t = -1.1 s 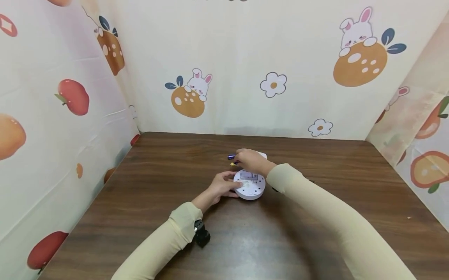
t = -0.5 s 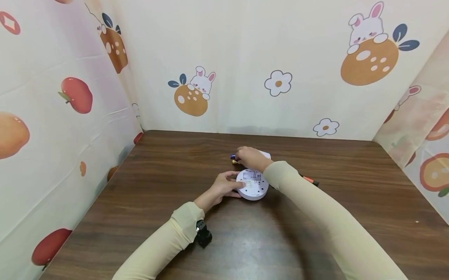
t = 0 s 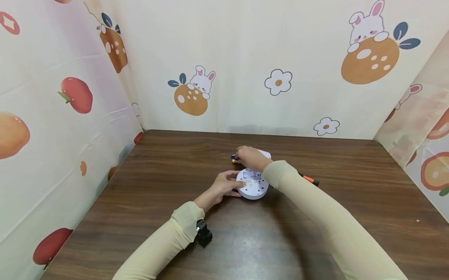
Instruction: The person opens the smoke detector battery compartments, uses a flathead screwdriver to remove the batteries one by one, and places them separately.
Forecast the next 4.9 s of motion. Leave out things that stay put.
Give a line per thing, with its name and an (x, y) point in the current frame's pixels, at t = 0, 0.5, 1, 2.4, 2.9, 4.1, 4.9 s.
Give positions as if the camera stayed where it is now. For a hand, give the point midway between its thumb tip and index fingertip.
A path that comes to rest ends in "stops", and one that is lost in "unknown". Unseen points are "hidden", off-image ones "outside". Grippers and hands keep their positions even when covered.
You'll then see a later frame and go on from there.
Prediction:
white mounting plate: (265, 154) (255, 156) (259, 156) (261, 162) (250, 185) stops
right hand: (237, 161) (248, 152) (259, 152) (259, 166) (250, 188) (252, 186) (261, 185)

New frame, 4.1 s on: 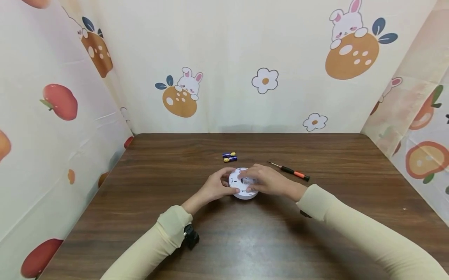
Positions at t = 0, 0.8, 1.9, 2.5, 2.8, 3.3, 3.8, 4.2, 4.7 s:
round white smoke detector: (243, 184) (244, 184) (243, 184) (244, 181) (247, 177) stops
right hand: (243, 185) (252, 183) (252, 183) (255, 175) (256, 172) (256, 173) (257, 166) (256, 171) (255, 175)

